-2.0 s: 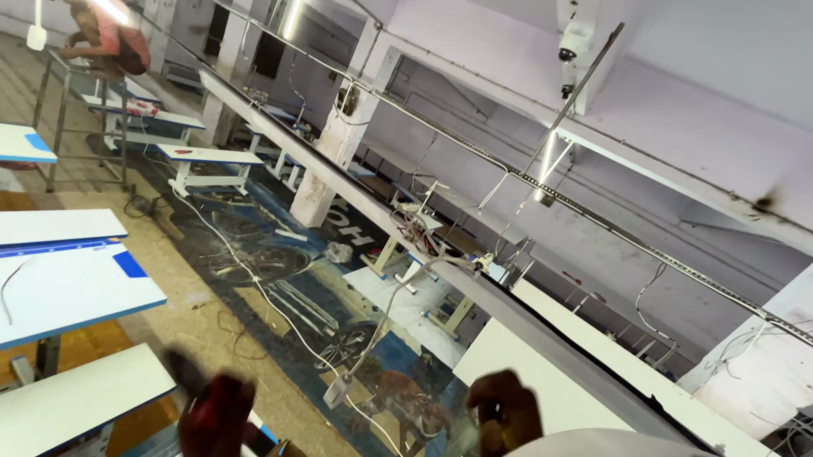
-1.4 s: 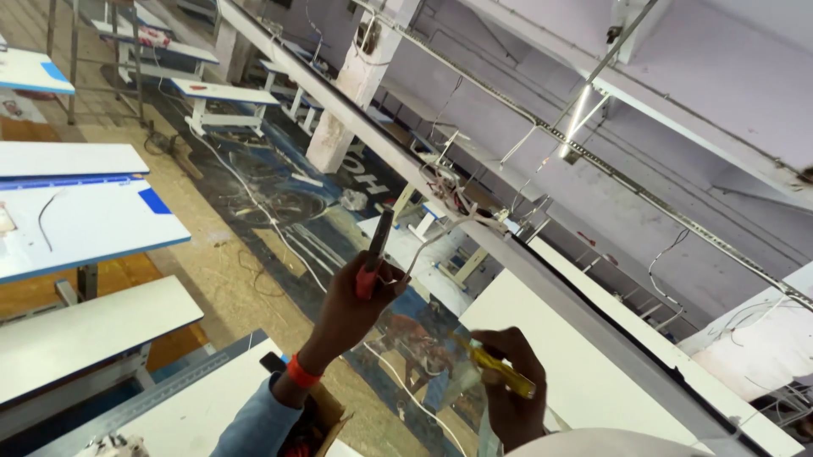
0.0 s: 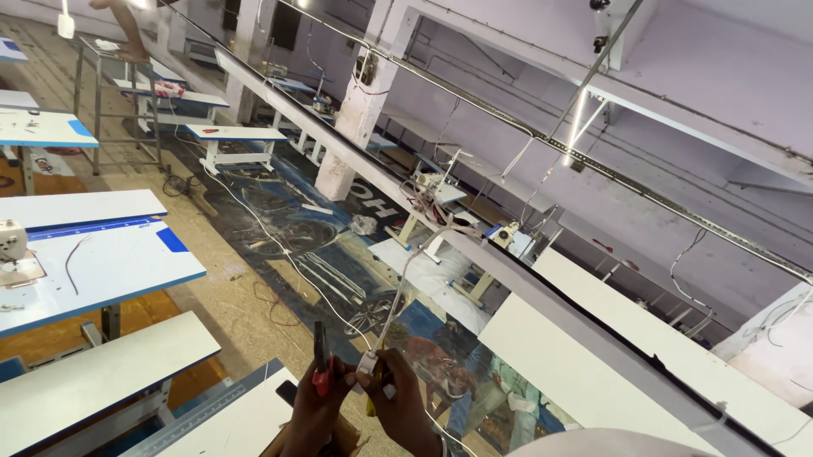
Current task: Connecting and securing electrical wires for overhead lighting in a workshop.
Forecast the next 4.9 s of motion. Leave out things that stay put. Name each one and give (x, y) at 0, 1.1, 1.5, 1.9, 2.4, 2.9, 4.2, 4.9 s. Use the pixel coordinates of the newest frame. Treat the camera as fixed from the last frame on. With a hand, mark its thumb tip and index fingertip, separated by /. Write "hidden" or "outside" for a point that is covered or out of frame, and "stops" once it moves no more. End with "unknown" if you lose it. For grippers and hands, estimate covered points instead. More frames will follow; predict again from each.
red-handled pliers: (321, 361) (367, 161) (396, 170) (396, 172) (395, 177) (378, 171) (375, 164) (385, 167)
yellow screwdriver: (375, 394) (406, 372) (440, 381) (457, 372) (492, 333) (445, 123) (455, 183) (451, 186)
white socket on a grey cable: (367, 366) (385, 368) (345, 360) stops
left hand: (355, 376)/(341, 368) (376, 177)/(367, 162) (403, 197)/(387, 169) (408, 206)/(390, 170) (408, 200)/(382, 176) (398, 195)/(378, 173) (400, 192)/(378, 170) (405, 196)/(380, 174)
right hand: (361, 375)/(369, 361) (386, 389)/(397, 358) (439, 386)/(440, 352) (463, 382)/(460, 355) (476, 344)/(475, 338) (437, 135)/(447, 137) (446, 205)/(452, 191) (433, 200)/(448, 197)

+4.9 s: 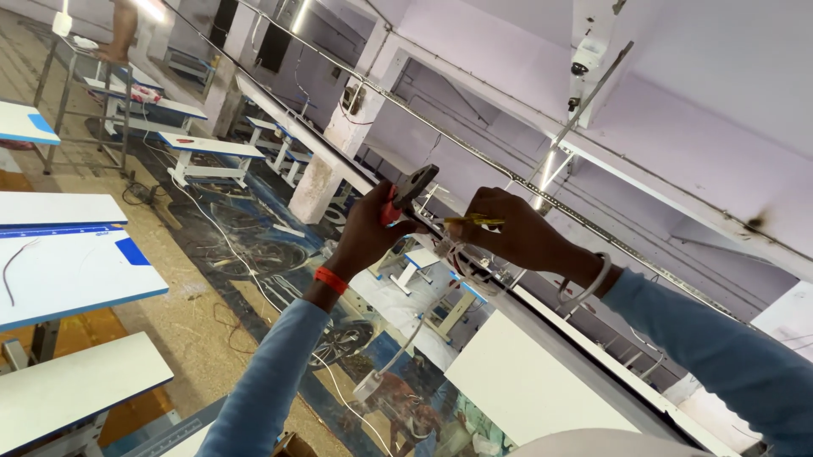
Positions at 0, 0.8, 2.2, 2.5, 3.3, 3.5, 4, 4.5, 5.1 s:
red-handled pliers: (405, 197) (406, 198) (392, 198) stops
yellow screwdriver: (473, 221) (480, 214) (486, 206) (485, 205) (458, 225) (458, 226) (446, 214) (439, 227) (446, 224)
right hand: (455, 233)/(466, 231) (470, 228)/(470, 215) (473, 217)/(476, 205) (474, 217)/(474, 204) (460, 227)/(452, 214) (456, 230)/(446, 220) (449, 225)/(439, 213) (457, 228)/(445, 218) (452, 232)/(440, 227)

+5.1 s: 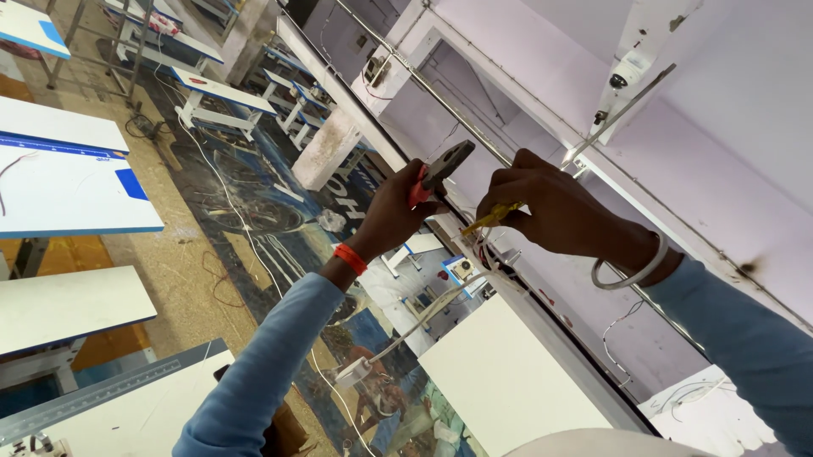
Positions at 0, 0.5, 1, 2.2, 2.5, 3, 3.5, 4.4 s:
yellow screwdriver: (488, 220) (488, 218) (486, 221) (481, 227) (479, 225) (480, 227) (490, 215) (508, 212)
left hand: (445, 206)/(433, 184) (446, 207)/(434, 186) (447, 207)/(437, 183) (449, 206)/(437, 186) (447, 207)/(436, 184) (445, 208)/(438, 186) (454, 221)/(441, 188) (449, 213)/(430, 183)
right hand: (492, 229)/(481, 221) (494, 229)/(482, 222) (493, 230)/(484, 224) (494, 220)/(488, 218) (492, 224)/(487, 219) (492, 229)/(485, 223) (501, 220)/(495, 209) (505, 223)/(507, 208)

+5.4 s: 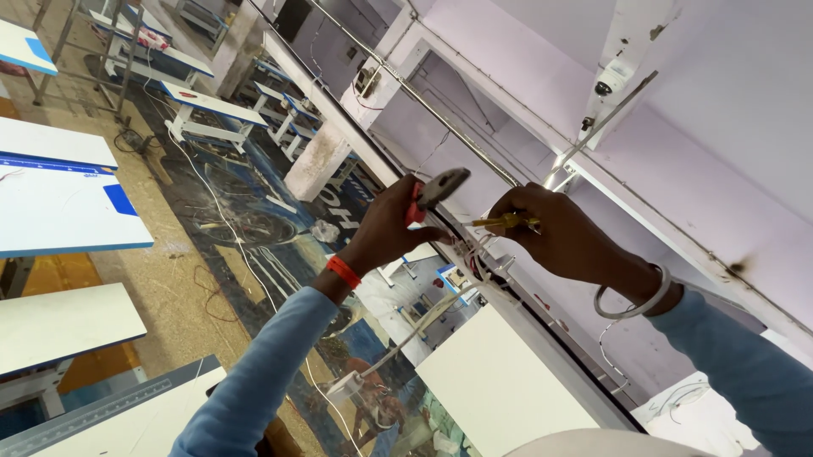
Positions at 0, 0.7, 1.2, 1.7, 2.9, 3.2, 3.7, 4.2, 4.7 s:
red-handled pliers: (431, 197) (432, 195) (423, 181) (424, 179) (427, 182) stops
yellow screwdriver: (500, 222) (504, 225) (523, 195) (511, 235) (467, 239) (464, 245) (453, 241) (446, 243) (447, 233)
left hand: (450, 233)/(424, 200) (452, 229)/(424, 196) (435, 215)/(424, 187) (427, 207)/(420, 191) (428, 211)/(415, 195) (429, 209)/(419, 194) stops
right hand: (497, 235)/(496, 219) (501, 236)/(503, 222) (519, 216)/(529, 191) (506, 250)/(512, 226) (474, 246)/(467, 220) (465, 258)/(461, 241) (462, 255)/(451, 239) (440, 255)/(437, 249) (448, 243)/(449, 240)

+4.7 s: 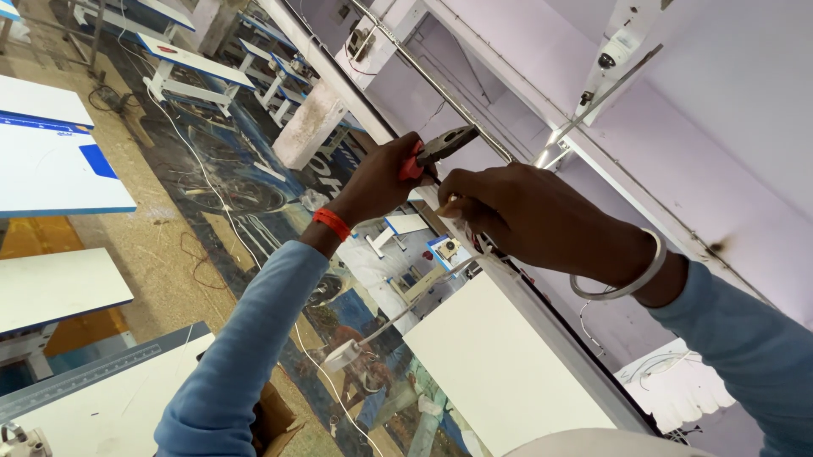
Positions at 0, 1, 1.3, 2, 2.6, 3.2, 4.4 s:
right hand: (454, 213)/(455, 211) (443, 217)/(449, 208) (428, 228)/(446, 210) (429, 233)/(430, 210) (450, 226)/(451, 206) (457, 224)/(451, 202) (437, 230)/(428, 210)

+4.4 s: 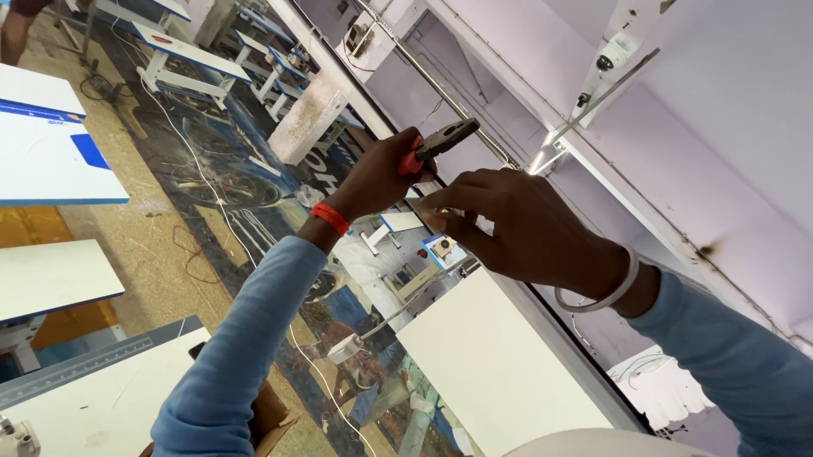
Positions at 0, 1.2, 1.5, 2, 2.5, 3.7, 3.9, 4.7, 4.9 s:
yellow screwdriver: (446, 211) (474, 200) (474, 203) (500, 217) (510, 223) (468, 233) (486, 237) (550, 248) (551, 237)
right hand: (436, 227)/(427, 208) (466, 212)/(465, 198) (469, 213)/(467, 199) (498, 221)/(493, 208) (523, 229)/(513, 208) (475, 242)/(457, 212) (462, 259)/(446, 222) (509, 248)/(502, 224) (515, 230)/(502, 217)

